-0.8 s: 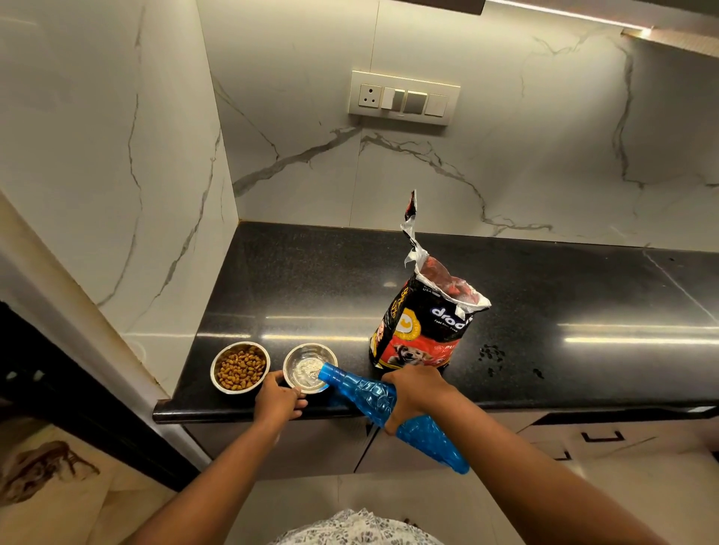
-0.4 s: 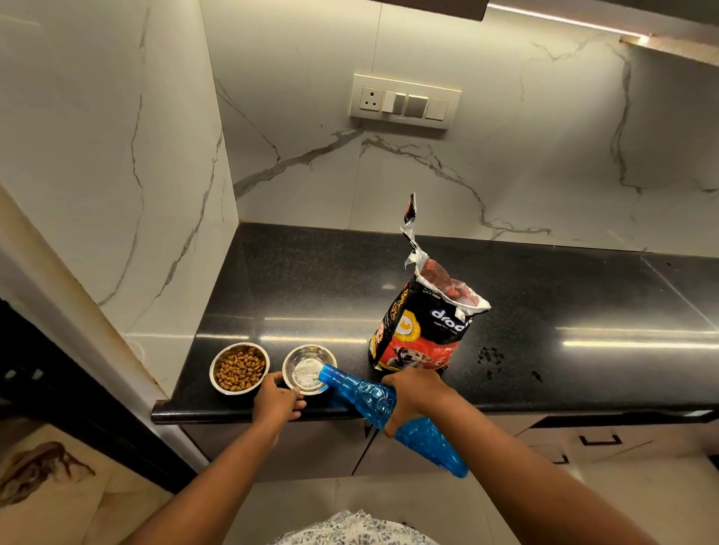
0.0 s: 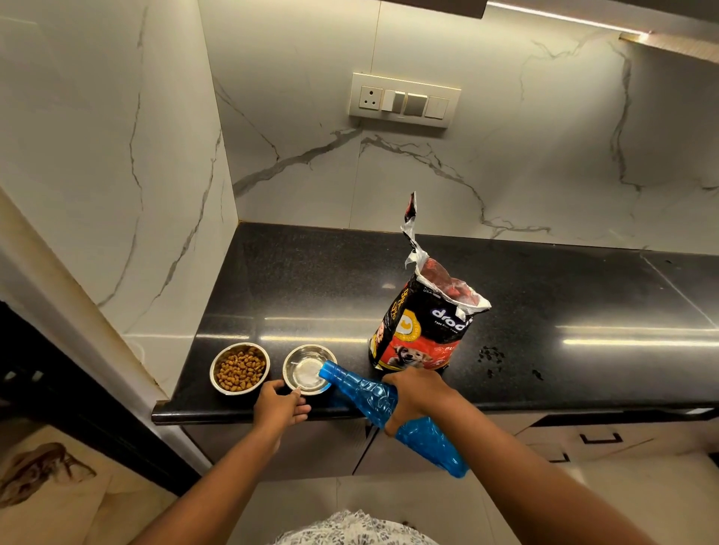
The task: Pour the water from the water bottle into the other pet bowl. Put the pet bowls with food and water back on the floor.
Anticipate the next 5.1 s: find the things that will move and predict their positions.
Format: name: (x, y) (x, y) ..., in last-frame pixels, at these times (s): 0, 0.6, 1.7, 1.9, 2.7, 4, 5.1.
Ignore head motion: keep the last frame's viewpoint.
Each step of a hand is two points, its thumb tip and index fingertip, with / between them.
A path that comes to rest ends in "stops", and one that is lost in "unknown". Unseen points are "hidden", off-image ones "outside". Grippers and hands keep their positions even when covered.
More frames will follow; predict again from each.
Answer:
blue plastic water bottle: (393, 417) (410, 383) (515, 325) (508, 329) (514, 327) (514, 327) hidden
steel pet bowl of kibble: (239, 369) (239, 369) (239, 369) (239, 369) (239, 369) (215, 390) outside
steel pet water bowl: (309, 370) (309, 370) (309, 370) (309, 370) (309, 370) (280, 383) outside
left hand: (297, 393)/(287, 385) (365, 380)/(367, 384) (488, 366)/(478, 335) (489, 367)/(475, 338) (370, 407)/(370, 398) (200, 412)/(196, 399) outside
right hand: (384, 434)/(382, 383) (405, 414)/(405, 351) (511, 335)/(529, 307) (505, 350)/(524, 322) (396, 404)/(397, 394) (302, 386)/(298, 365) outside

